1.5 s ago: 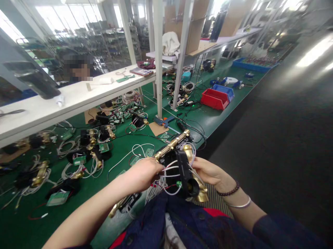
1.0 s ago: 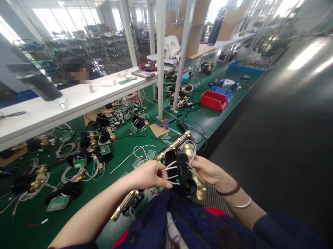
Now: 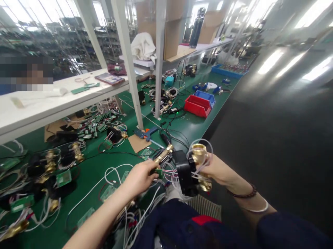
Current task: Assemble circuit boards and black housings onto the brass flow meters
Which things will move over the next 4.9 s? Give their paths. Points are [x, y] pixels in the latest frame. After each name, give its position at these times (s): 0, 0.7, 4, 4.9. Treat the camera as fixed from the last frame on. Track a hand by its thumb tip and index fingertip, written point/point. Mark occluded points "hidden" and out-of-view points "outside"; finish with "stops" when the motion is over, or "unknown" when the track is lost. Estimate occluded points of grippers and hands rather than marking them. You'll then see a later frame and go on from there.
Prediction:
brass flow meter with black housing: [194, 169] [214, 127] [195, 133] [195, 133]
left hand: [157, 177]/[160, 174] [189, 120]/[193, 121] unknown
right hand: [193, 171]/[191, 162] [214, 127]/[211, 131] [198, 107]/[200, 105] [162, 125]/[162, 124]

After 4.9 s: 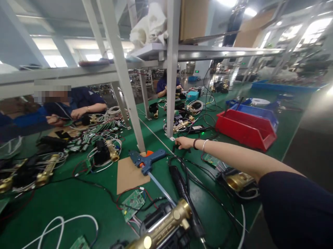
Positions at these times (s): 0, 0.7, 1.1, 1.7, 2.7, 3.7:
small black plastic cable clamp: [174, 146] outside hidden hidden hidden hidden
right hand: [175, 148]/[174, 146] outside unknown

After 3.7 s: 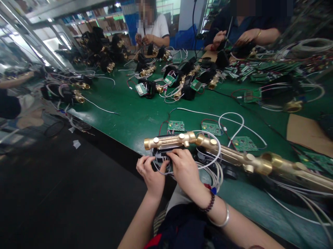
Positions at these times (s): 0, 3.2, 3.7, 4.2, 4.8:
right hand: [174, 157]/[166, 156] outside unknown

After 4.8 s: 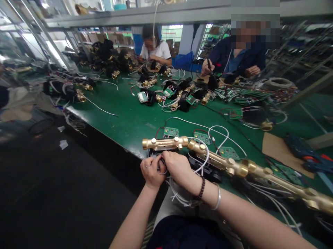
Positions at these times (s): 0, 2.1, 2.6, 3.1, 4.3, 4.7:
black corded electric screwdriver: hidden hidden hidden outside [205, 128] [205, 128]

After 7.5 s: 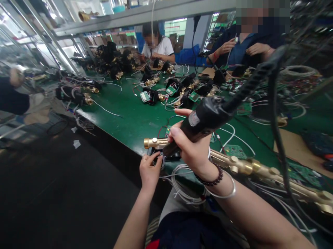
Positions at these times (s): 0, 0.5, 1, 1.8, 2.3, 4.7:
black corded electric screwdriver: [195, 126] [180, 123] [177, 122] [174, 121] [173, 118] hidden
right hand: [171, 128]/[176, 114] [161, 127]/[164, 118] [160, 128]/[163, 118] stops

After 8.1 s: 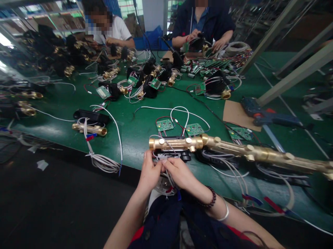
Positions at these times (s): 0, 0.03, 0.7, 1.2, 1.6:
left hand: [159, 161]/[157, 153] [159, 161]/[157, 153] [167, 158]/[162, 143] [166, 160]/[160, 146] [167, 161]/[161, 147]
right hand: [162, 160]/[162, 172] [162, 160]/[162, 172] [167, 167]/[167, 177] [170, 162]/[166, 155] [178, 161]/[172, 160]

